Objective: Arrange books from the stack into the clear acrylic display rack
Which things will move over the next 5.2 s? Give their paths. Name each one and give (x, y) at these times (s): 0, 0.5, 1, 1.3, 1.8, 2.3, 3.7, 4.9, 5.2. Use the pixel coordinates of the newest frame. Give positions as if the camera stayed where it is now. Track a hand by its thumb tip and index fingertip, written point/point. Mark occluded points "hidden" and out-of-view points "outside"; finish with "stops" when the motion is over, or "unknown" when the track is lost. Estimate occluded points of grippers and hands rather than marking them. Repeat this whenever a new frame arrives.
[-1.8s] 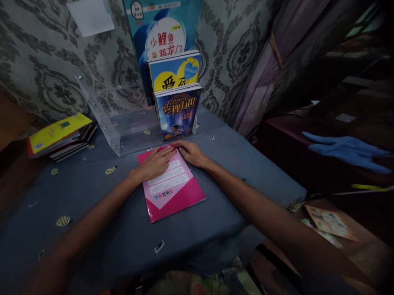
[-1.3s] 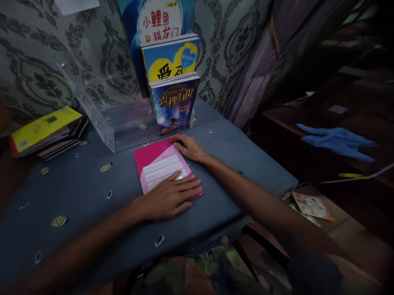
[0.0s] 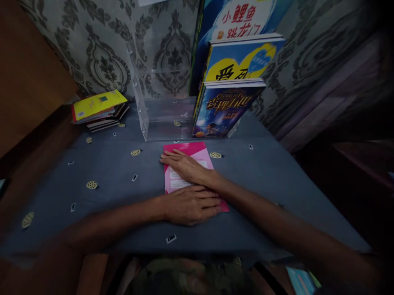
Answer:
pink picture book with fox and tiger cover: (192, 175) (192, 175) (191, 176) (192, 177) (193, 177) (195, 177) (210, 251) (195, 176) (195, 176)
left hand: (211, 215)/(219, 210) (197, 167)/(200, 161) (184, 159)/(186, 154) (185, 165)/(187, 156) (203, 155)/(206, 145) (219, 191)/(224, 186) (173, 291)/(216, 282) (174, 166)/(173, 159) (173, 159)/(174, 150)

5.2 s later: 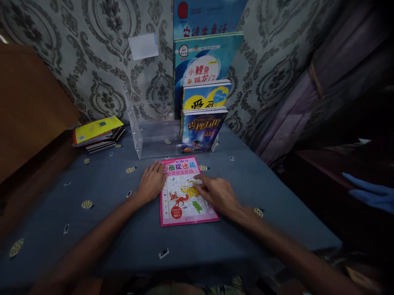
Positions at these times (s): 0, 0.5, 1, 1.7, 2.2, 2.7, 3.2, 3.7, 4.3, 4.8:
left hand: (165, 173)/(165, 165) (162, 173)/(163, 163) (163, 173)/(163, 163) (163, 173)/(163, 164) (163, 173)/(167, 167) (166, 174)/(173, 165) (190, 172)/(192, 161) (198, 182)/(201, 170) (211, 223)/(218, 199) (216, 250)/(223, 215)
right hand: (195, 185)/(192, 181) (166, 177)/(160, 170) (171, 177)/(168, 165) (185, 170)/(186, 161) (192, 164)/(187, 158) (194, 162)/(189, 156) (197, 156)/(191, 152) (198, 154)/(190, 154) (193, 161)/(188, 158) (191, 168)/(188, 160)

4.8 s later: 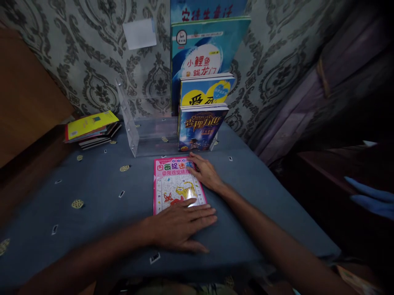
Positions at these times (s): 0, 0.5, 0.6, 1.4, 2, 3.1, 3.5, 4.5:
left hand: (209, 257)/(218, 219) (175, 181)/(176, 164) (173, 180)/(170, 162) (170, 205)/(168, 179) (171, 206)/(167, 180) (166, 199)/(168, 179) (166, 199)/(168, 179) (166, 176)/(163, 162)
right hand: (187, 167)/(184, 159) (187, 168)/(185, 159) (187, 168)/(185, 159) (173, 180)/(169, 168) (177, 211)/(178, 186) (196, 255)/(184, 211) (186, 192)/(182, 171) (182, 172)/(181, 160)

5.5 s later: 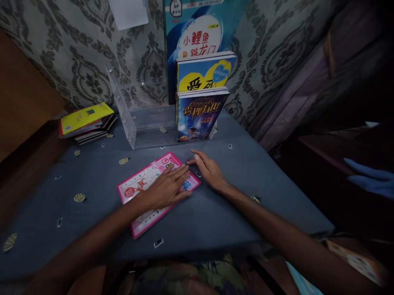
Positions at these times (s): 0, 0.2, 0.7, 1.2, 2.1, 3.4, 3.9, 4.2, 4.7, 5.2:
pink picture book with fox and tiger cover: (159, 191) (160, 190) (160, 189) (160, 187) (164, 188) (162, 189) (164, 176) stops
left hand: (192, 193)/(191, 173) (194, 195)/(195, 176) (180, 167)/(181, 157) (145, 178)/(151, 166) (155, 207)/(158, 175) (178, 213)/(190, 188) (190, 180)/(186, 164) (192, 177)/(191, 162) (180, 208)/(191, 190) (155, 168)/(161, 157)
right hand: (194, 156)/(186, 150) (193, 158)/(185, 152) (187, 167)/(180, 164) (187, 171)/(181, 168) (190, 164)/(183, 161) (186, 146)/(176, 153) (187, 146)/(180, 151) (183, 151)/(177, 152) (180, 158)/(175, 154) (153, 209)/(152, 183)

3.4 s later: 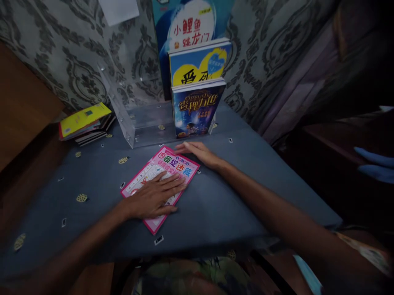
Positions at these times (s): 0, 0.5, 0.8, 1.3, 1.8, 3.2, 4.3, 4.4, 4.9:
pink picture book with fox and tiger cover: (161, 186) (163, 173) (165, 171) (164, 172) (163, 171) (171, 177) (162, 148) (162, 147) (161, 144)
left hand: (177, 209)/(188, 185) (189, 176)/(185, 160) (191, 173)/(189, 158) (178, 204)/(190, 186) (154, 165)/(159, 154) unknown
right hand: (182, 142)/(174, 149) (184, 142)/(178, 147) (181, 147)/(175, 149) (178, 155)/(174, 150) (152, 206)/(151, 180) (173, 167)/(176, 150) (181, 141)/(178, 147) (181, 141)/(179, 147) (182, 137)/(182, 146)

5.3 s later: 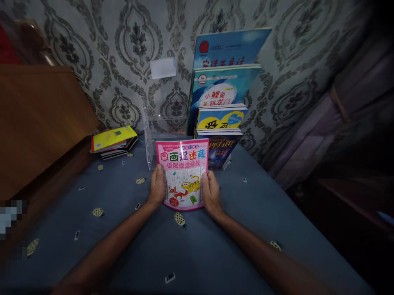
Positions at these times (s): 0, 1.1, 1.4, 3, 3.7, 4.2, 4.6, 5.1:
pink picture book with fox and tiger cover: (183, 175) (181, 175) (178, 179) (157, 69) (165, 62) (164, 81) (166, 86) (166, 86)
right hand: (204, 173)/(201, 181) (201, 175)/(200, 182) (198, 176)/(198, 183) (183, 65)/(178, 65) (201, 38)/(201, 0) (207, 82)/(201, 58) (191, 160)/(182, 153) (189, 184)/(184, 177)

